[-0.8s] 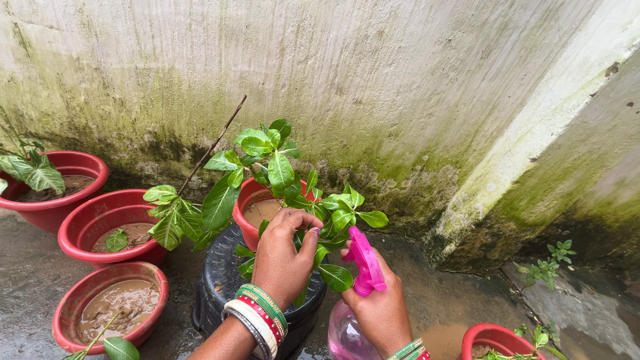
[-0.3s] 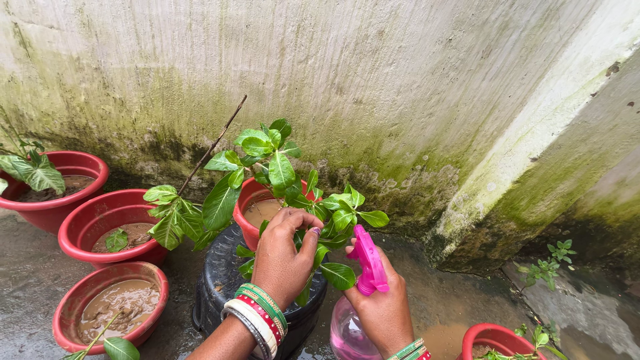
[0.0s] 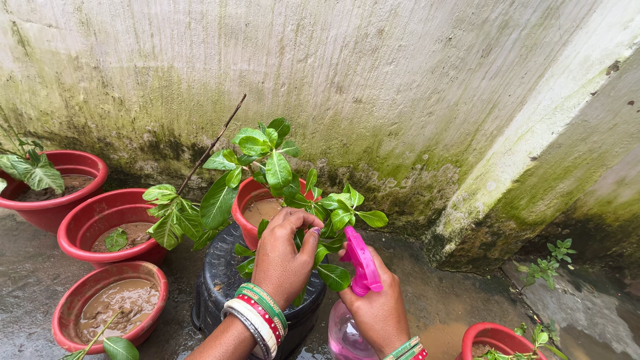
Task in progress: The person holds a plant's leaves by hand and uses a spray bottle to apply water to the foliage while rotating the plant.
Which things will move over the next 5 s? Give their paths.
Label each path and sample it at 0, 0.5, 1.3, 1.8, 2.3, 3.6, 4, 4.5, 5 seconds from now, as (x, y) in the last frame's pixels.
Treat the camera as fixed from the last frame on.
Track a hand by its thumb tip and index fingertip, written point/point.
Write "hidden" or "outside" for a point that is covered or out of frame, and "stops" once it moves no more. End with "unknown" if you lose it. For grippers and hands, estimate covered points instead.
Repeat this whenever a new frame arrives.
pink spray bottle: (355, 304) (356, 304) (353, 303) (357, 303) (360, 308) (343, 231) (335, 230) (331, 232) (329, 235)
leafy green plant in red pot: (279, 201) (278, 201) (278, 202) (278, 202) (276, 202) (285, 213) (281, 215) (279, 218) (274, 223)
left hand: (315, 231)/(315, 226) (307, 227)/(308, 221) (308, 227)/(309, 222) (308, 228)/(310, 224) (291, 213)/(290, 213) (259, 208)/(257, 201) (258, 212)/(248, 199) (251, 218)/(238, 201) (236, 223)/(230, 211)
right hand: (332, 277)/(346, 244) (337, 280)/(351, 240) (333, 277)/(343, 249) (343, 277)/(354, 241) (346, 273)/(361, 247) (324, 227)/(329, 223) (313, 227)/(320, 220) (309, 228)/(318, 217) (306, 222)/(314, 208)

